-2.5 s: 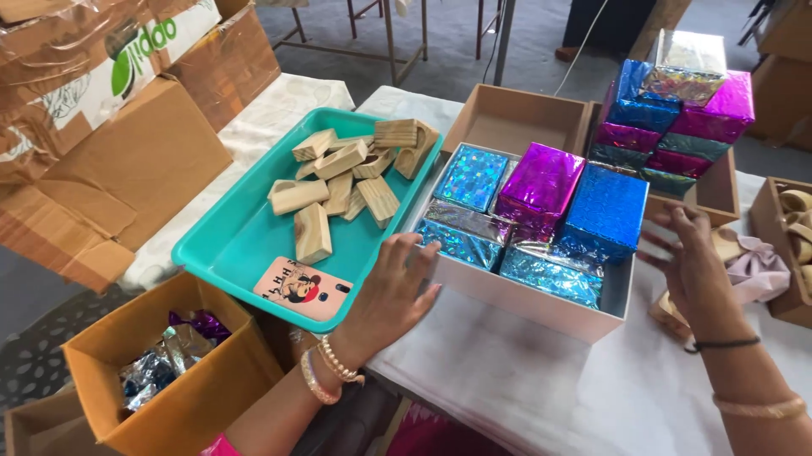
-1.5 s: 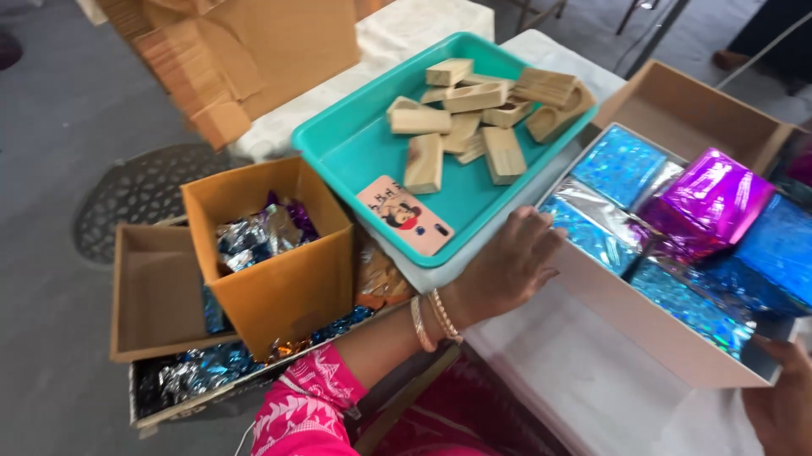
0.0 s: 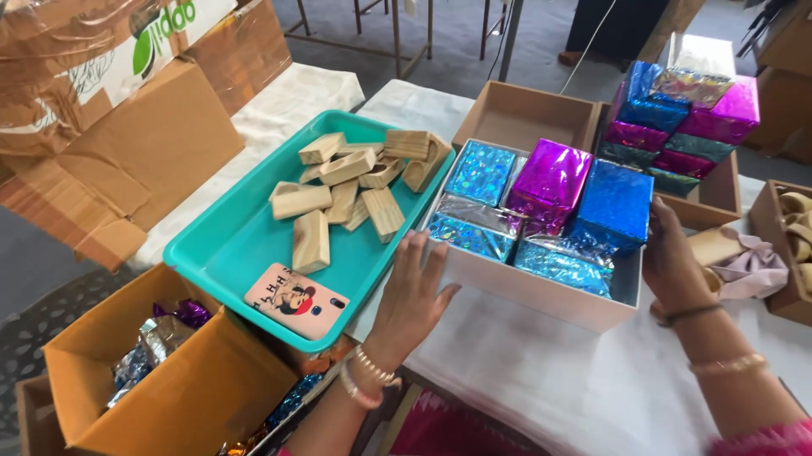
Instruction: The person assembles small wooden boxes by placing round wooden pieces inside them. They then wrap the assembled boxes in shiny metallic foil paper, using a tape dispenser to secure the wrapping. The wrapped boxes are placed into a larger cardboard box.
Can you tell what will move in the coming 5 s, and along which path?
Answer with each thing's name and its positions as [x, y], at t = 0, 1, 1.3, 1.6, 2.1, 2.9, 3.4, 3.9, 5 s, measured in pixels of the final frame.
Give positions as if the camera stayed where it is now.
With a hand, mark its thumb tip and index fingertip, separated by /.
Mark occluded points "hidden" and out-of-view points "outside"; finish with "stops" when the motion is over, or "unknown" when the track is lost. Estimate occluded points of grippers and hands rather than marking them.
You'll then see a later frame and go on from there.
white cardboard box of foil-wrapped packages: [535, 234] [551, 266] [561, 277] [562, 291] [557, 327] [565, 300] [483, 123] [405, 34] [420, 89]
left hand: [461, 291]/[448, 247] [425, 261]/[440, 263] [449, 286]/[452, 249] [442, 303]/[447, 265] [445, 401]/[426, 339] [453, 372]/[435, 301] [363, 155]/[382, 144] [319, 35]/[333, 41] [367, 73]/[359, 69]
right hand: [659, 203]/[636, 197] [669, 254]/[628, 253] [673, 272]/[635, 273] [681, 311]/[651, 306] [691, 375]/[654, 330] [675, 306]/[672, 276] [600, 125]/[602, 116] [491, 50]/[494, 40] [473, 115]/[490, 101]

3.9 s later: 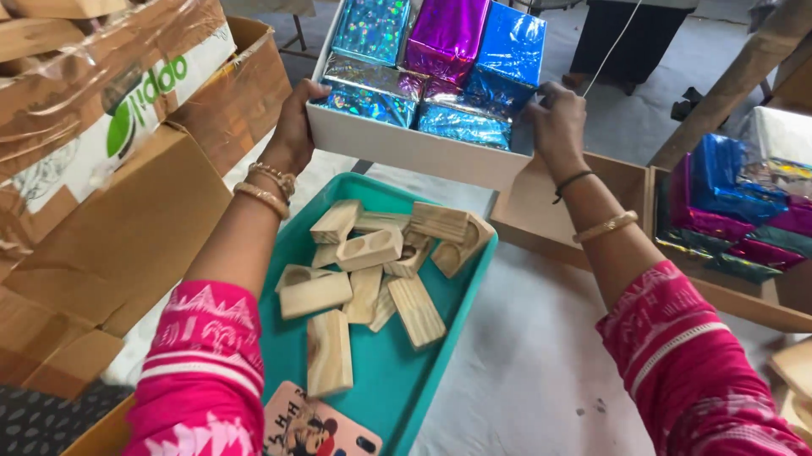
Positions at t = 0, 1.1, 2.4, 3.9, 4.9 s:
white cardboard box of foil-wrapped packages: [429, 89] [437, 141] [411, 145] stops
left hand: [321, 87]/[338, 90] [374, 120]/[364, 112] outside/[780, 327] [648, 280]/[636, 280] [652, 286]/[638, 285]
right hand: [530, 108]/[532, 95] [497, 170]/[516, 155] [611, 422]/[626, 428] [651, 433]/[644, 435] [725, 439]/[722, 422]

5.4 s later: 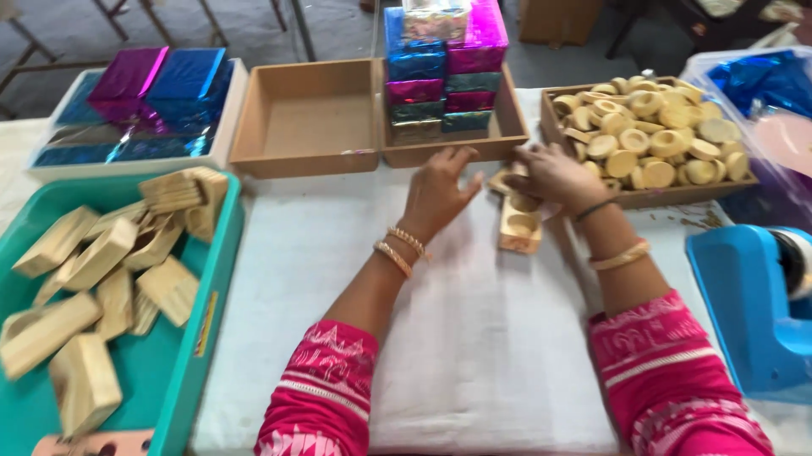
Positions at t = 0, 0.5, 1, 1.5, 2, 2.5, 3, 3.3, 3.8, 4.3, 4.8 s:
wooden box base with two round hollows: [520, 222] [500, 225] [504, 212] [457, 216] stops
flat wooden lid with a dark knot: [504, 180] [519, 170] [523, 162] [493, 166] [498, 172] stops
pale pink cloth: [544, 195] [542, 202] [541, 185] [541, 185] [541, 185] [539, 195] [516, 132] [477, 156] [485, 168] [570, 183] [660, 184]
small round wooden cup piece: hidden hidden hidden hidden [599, 106] [482, 152] [484, 148] [490, 166] [500, 196] [510, 225] [503, 237]
left hand: [482, 176]/[476, 156] [496, 204]/[483, 186] [484, 198]/[490, 171] [455, 180]/[454, 157] [487, 171]/[486, 126] [490, 165]/[480, 139] [484, 158]/[485, 134] [458, 135]/[461, 118] [479, 149]/[476, 136] [511, 222]/[518, 216] [498, 190]/[506, 187]
right hand: [505, 184]/[515, 154] [521, 183]/[519, 155] [646, 103]/[661, 93] [643, 141]/[664, 116] [590, 103]/[597, 84] [521, 166]/[525, 148] [520, 124]/[528, 108] [470, 149]/[468, 126] [469, 146]/[479, 123] [560, 110]/[568, 109] [654, 132]/[662, 115]

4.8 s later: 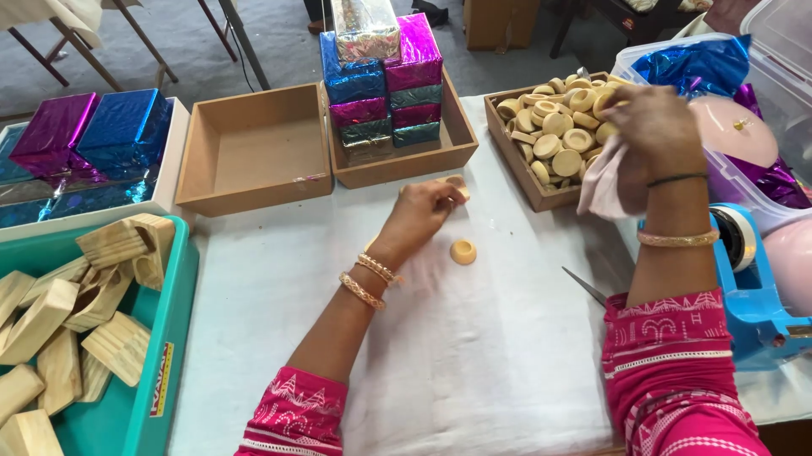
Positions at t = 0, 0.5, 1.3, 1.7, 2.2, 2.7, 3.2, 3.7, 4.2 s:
pale pink cloth: [606, 180] [605, 181] [447, 233] [432, 217] [538, 229] [520, 241] [509, 247] stops
small round wooden cup piece: [463, 251] [463, 251] [463, 251] [463, 251] [463, 251] [463, 251] [461, 251] [424, 219] [410, 223]
small round wooden cup piece: hidden [604, 94] hidden hidden [408, 193] [401, 219] [400, 228] [392, 243] [393, 247]
left hand: [455, 203]/[462, 199] [448, 179]/[453, 178] [395, 142]/[432, 150] [388, 142]/[425, 154] [420, 194]/[420, 187] [406, 218]/[404, 208] [402, 223]/[401, 214] [397, 239]/[394, 229] [402, 241]/[384, 230]
right hand: [594, 131]/[600, 114] [589, 130]/[604, 107] [416, 167]/[425, 154] [410, 185]/[405, 165] [500, 191]/[494, 170] [474, 234]/[484, 218] [470, 267]/[472, 237] [432, 242]/[434, 210] [418, 220]/[413, 218]

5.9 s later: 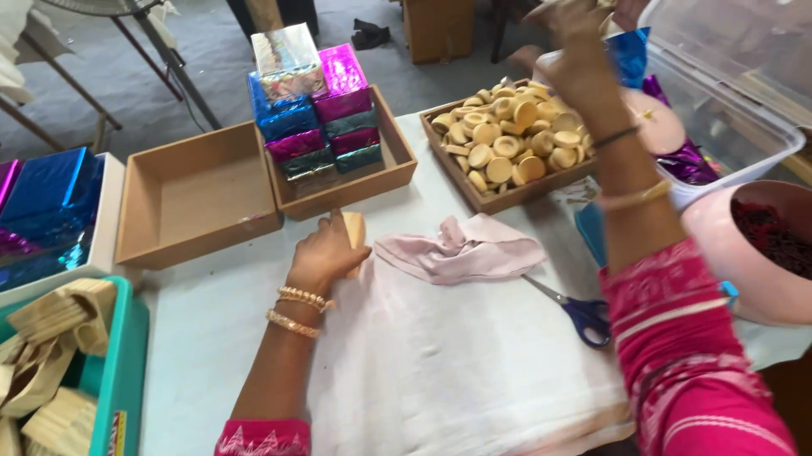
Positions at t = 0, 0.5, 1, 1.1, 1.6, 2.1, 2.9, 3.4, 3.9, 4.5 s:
wooden box base with two round hollows: [349, 247] [345, 260] [348, 257] [349, 257] [351, 258] [334, 259] stops
flat wooden lid with a dark knot: [351, 229] [349, 234] [352, 232] [353, 234] [353, 235] [330, 246] stops
clear plastic container lid: [742, 51] [732, 50] [724, 50] [682, 56] [649, 102] [675, 56] [648, 61] [693, 30] [641, 103] [641, 103]
round pink lid with gold knob: [657, 123] [657, 123] [657, 123] [657, 123] [657, 123] [657, 123] [639, 128] [643, 77] [615, 74] [775, 221]
left hand: [368, 252]/[331, 206] [361, 255]/[328, 210] [362, 251]/[331, 207] [363, 251]/[332, 207] [368, 249]/[334, 206] [524, 178]/[523, 168] [634, 113]/[638, 107] [623, 81]/[634, 66] [604, 81]/[618, 56] [794, 202]/[804, 199]

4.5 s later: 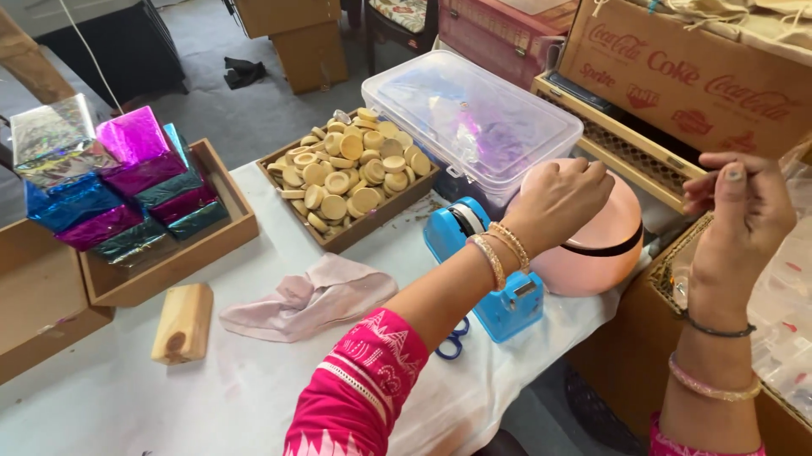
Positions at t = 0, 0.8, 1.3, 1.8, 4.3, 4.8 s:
wooden box base with two round hollows: [185, 334] [185, 334] [185, 334] [191, 326] [56, 396] [56, 396]
flat wooden lid with a dark knot: [181, 322] [181, 322] [181, 322] [180, 312] [35, 395] [35, 395]
left hand: [586, 196]/[592, 192] [359, 245]/[377, 220] [213, 365]/[196, 336] [220, 353]/[158, 316] unknown
right hand: [731, 168]/[707, 174] [569, 293]/[642, 228] [467, 319]/[482, 257] [324, 340]/[294, 293] unknown

